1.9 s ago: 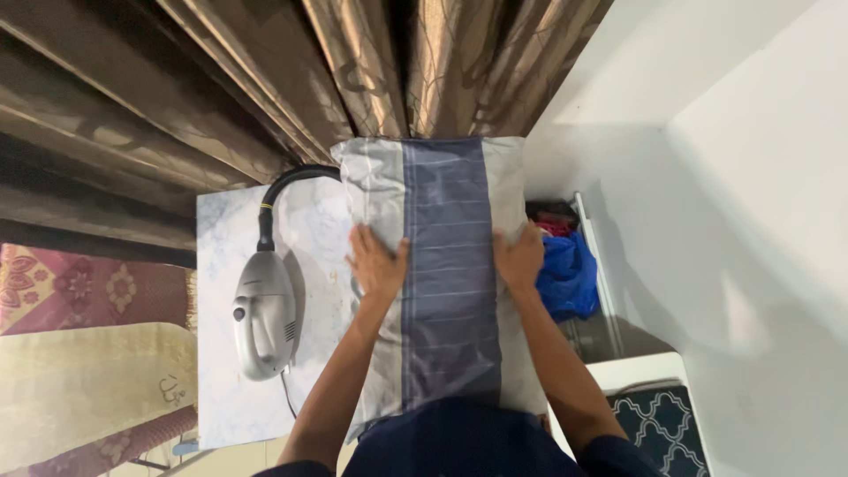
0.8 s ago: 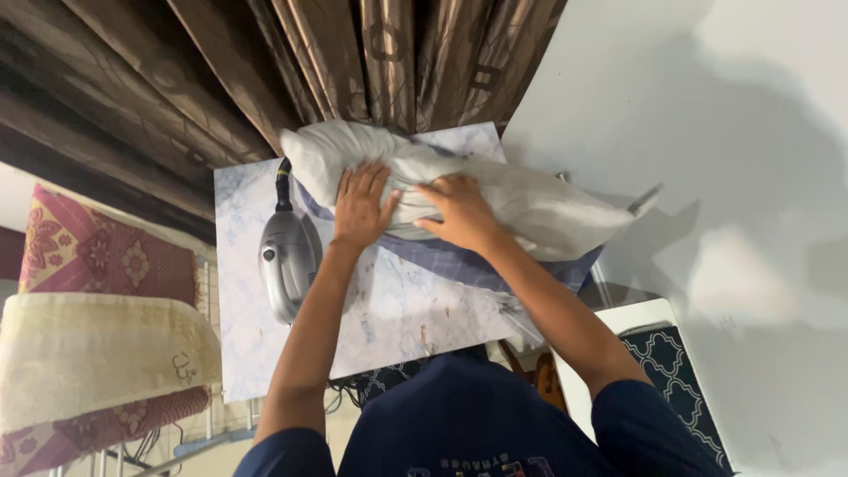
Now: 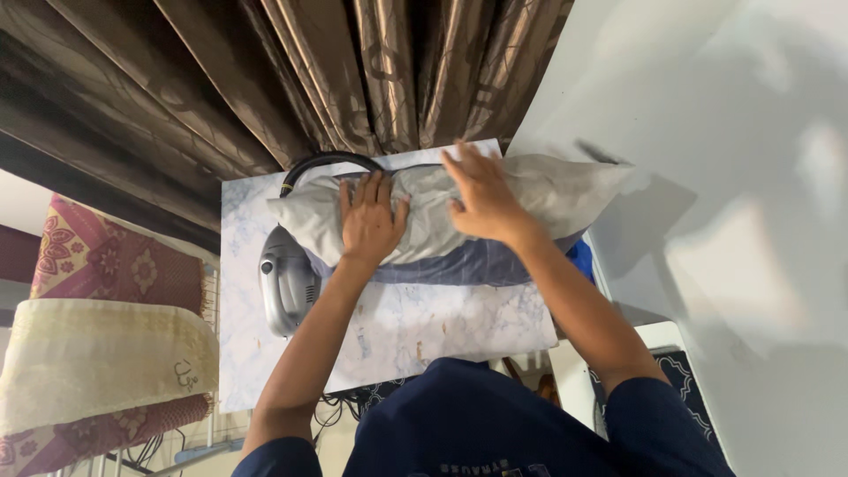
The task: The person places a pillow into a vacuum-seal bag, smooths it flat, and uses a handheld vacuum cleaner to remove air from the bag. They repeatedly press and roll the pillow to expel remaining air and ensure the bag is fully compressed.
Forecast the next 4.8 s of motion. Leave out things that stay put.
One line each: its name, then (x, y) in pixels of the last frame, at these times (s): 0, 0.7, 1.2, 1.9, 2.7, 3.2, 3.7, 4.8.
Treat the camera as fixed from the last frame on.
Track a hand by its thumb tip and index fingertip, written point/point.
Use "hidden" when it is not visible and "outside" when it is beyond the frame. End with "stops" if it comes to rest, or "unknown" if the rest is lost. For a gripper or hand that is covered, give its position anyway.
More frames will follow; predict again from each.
gray and blue striped pillow: (444, 219) (443, 213) (442, 215) (438, 217) (437, 246) (433, 233) (440, 222) (440, 229)
left hand: (406, 199)/(388, 177) (395, 201)/(370, 168) (406, 193)/(379, 165) (368, 169)/(335, 150) (388, 227)/(355, 202) (354, 215)/(348, 234) (383, 198)/(356, 184) (488, 217)/(465, 182)
right hand: (450, 205)/(443, 153) (492, 181)/(509, 147) (474, 184)/(490, 147) (476, 180)/(497, 149) (490, 224)/(514, 199) (498, 183)/(518, 185) (494, 174)/(505, 151) (515, 204)/(535, 180)

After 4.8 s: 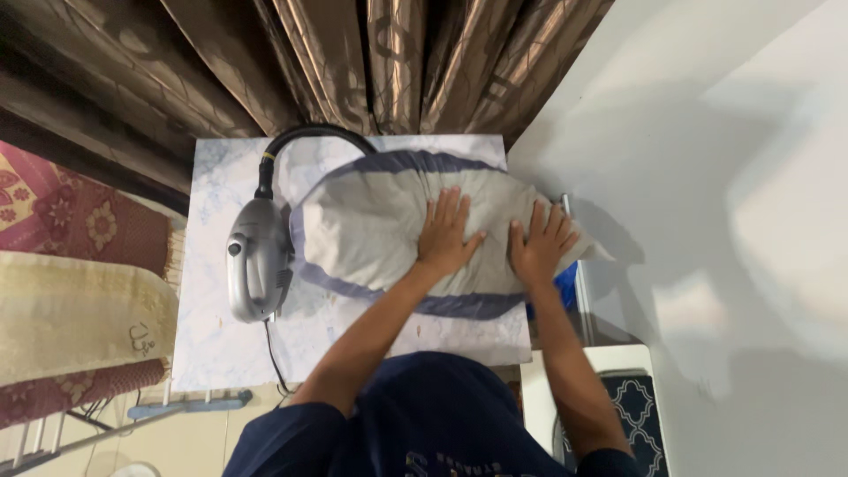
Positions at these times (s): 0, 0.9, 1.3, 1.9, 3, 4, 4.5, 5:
left hand: (483, 233)/(465, 192) (342, 197)/(313, 169) (343, 184)/(311, 160) (430, 223)/(413, 190) (480, 246)/(469, 209) (344, 181)/(294, 151) (381, 203)/(343, 174) (419, 214)/(394, 186)
right hand: (513, 223)/(539, 201) (534, 210)/(558, 187) (533, 200)/(553, 178) (447, 229)/(464, 197) (488, 227)/(513, 202) (436, 235)/(457, 198) (432, 241)/(454, 201) (490, 218)/(519, 197)

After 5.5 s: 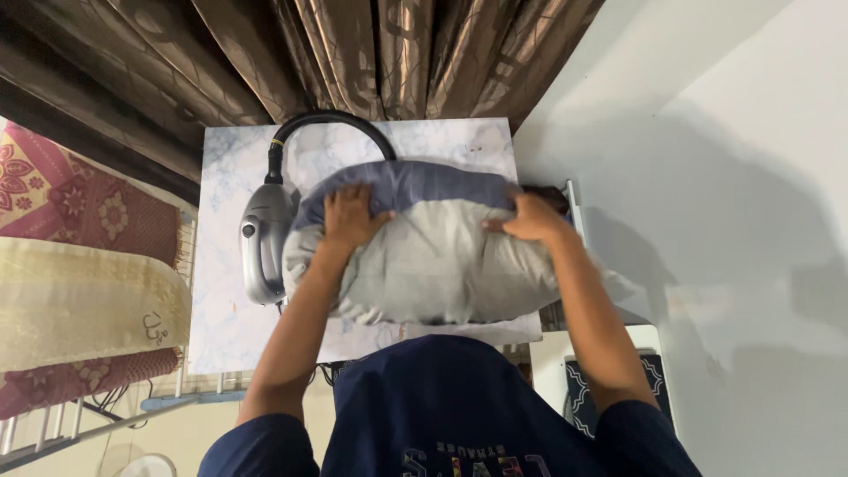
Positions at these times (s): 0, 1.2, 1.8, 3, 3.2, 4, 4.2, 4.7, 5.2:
gray and blue striped pillow: (431, 245) (422, 210) stops
silver handheld vacuum cleaner with black hose: (268, 241) (268, 241) (268, 241) (268, 241) (268, 241) (233, 214) (207, 203) (221, 198) (218, 220)
left hand: (395, 212)/(368, 178) (425, 220)/(411, 183) (423, 203)/(399, 175) (364, 247)/(332, 236) (309, 248)/(280, 234) (267, 227)/(268, 252) (250, 227)/(251, 246) (267, 240)/(258, 243) (256, 274)/(242, 277)
right hand: (485, 228)/(508, 189) (421, 212)/(437, 176) (444, 197)/(468, 168) (441, 218)/(460, 187) (399, 231)/(413, 196) (350, 212)/(362, 180) (353, 211)/(366, 181) (356, 214)/(366, 180) (422, 96)/(503, 49)

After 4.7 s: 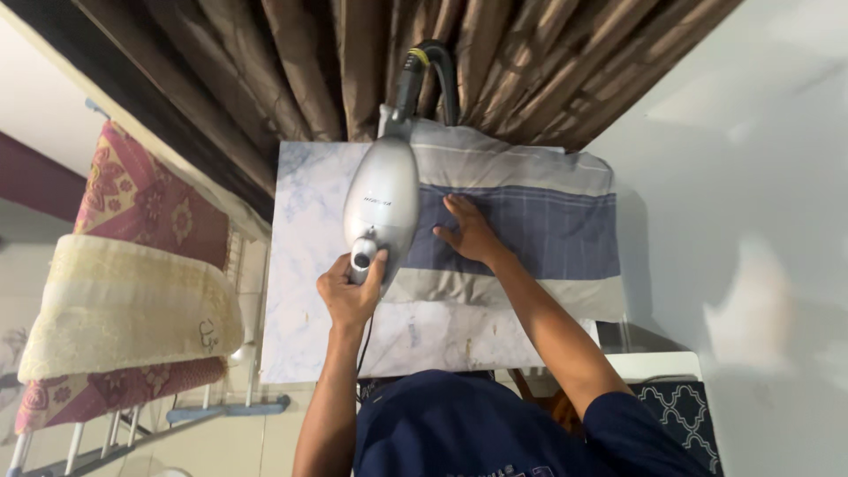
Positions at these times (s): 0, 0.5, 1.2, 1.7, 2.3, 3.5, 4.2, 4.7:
silver handheld vacuum cleaner with black hose: (380, 216) (388, 226) (419, 222) (430, 240) (419, 247) (444, 236) (447, 226) (437, 236)
left hand: (381, 254)/(367, 256) (390, 290)/(369, 291) (443, 233)/(429, 261) (457, 249)/(447, 274) (441, 256)/(430, 284) (478, 249)/(461, 255) (461, 238)/(451, 262) (451, 263)/(445, 272)
right hand: (436, 232)/(447, 199) (533, 129)/(621, 94) (508, 219)/(518, 209) (492, 264)/(496, 251) (510, 252)/(515, 256) (570, 209)/(567, 217) (533, 162)/(541, 169) (529, 236)/(533, 227)

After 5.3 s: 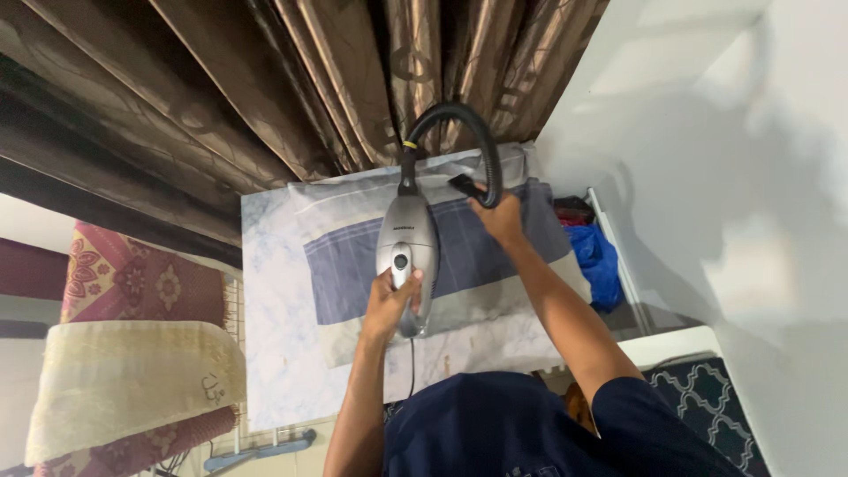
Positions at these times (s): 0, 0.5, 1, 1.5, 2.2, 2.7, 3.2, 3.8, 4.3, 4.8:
silver handheld vacuum cleaner with black hose: (407, 253) (445, 245) (420, 270) (374, 294) (474, 241) (448, 252) (344, 285) (454, 266) (434, 261) (334, 271)
left hand: (420, 272)/(416, 281) (476, 249)/(466, 271) (419, 275)/(419, 300) (376, 293)/(381, 315) (494, 231)/(486, 255) (453, 248)/(450, 275) (349, 283)/(353, 307) (470, 263)/(466, 287) (430, 253)/(432, 277) (322, 266)/(334, 286)
right hand: (470, 201)/(477, 184) (536, 198)/(546, 187) (480, 196)/(490, 187) (421, 239)/(432, 228) (533, 198)/(535, 196) (491, 196)/(494, 190) (390, 229)/(401, 222) (517, 227)/(523, 219) (482, 193)/(488, 183) (355, 202)/(365, 195)

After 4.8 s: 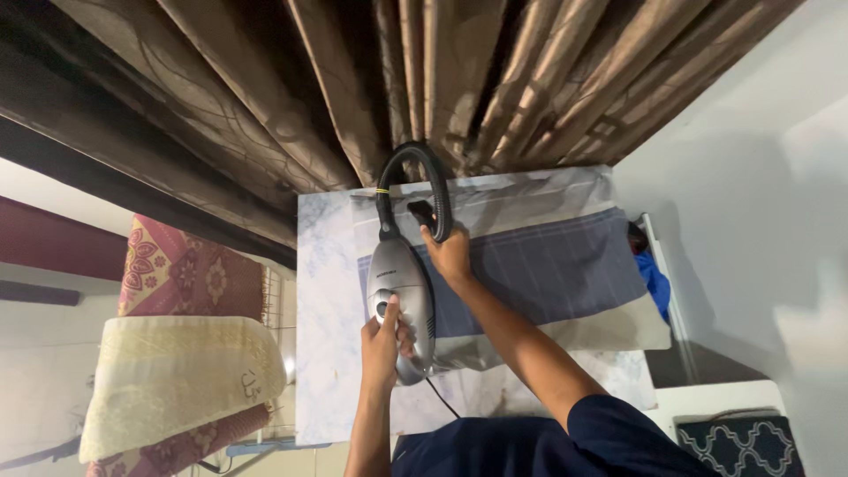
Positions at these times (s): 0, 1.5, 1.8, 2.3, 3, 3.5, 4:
silver handheld vacuum cleaner with black hose: (399, 299) (532, 314) (457, 327) (365, 351) (487, 314) (555, 315) (428, 324)
left hand: (393, 298)/(402, 318) (547, 318)/(540, 341) (463, 334)/(462, 357) (364, 352)/(370, 373) (500, 319)/(493, 343) (575, 318)/(564, 343) (431, 334)/(432, 356)
right hand: (421, 227)/(431, 219) (581, 258)/(589, 251) (513, 261)/(524, 250) (410, 293)/(419, 293) (535, 277)/(545, 267) (593, 290)/(605, 281) (470, 298)/(480, 281)

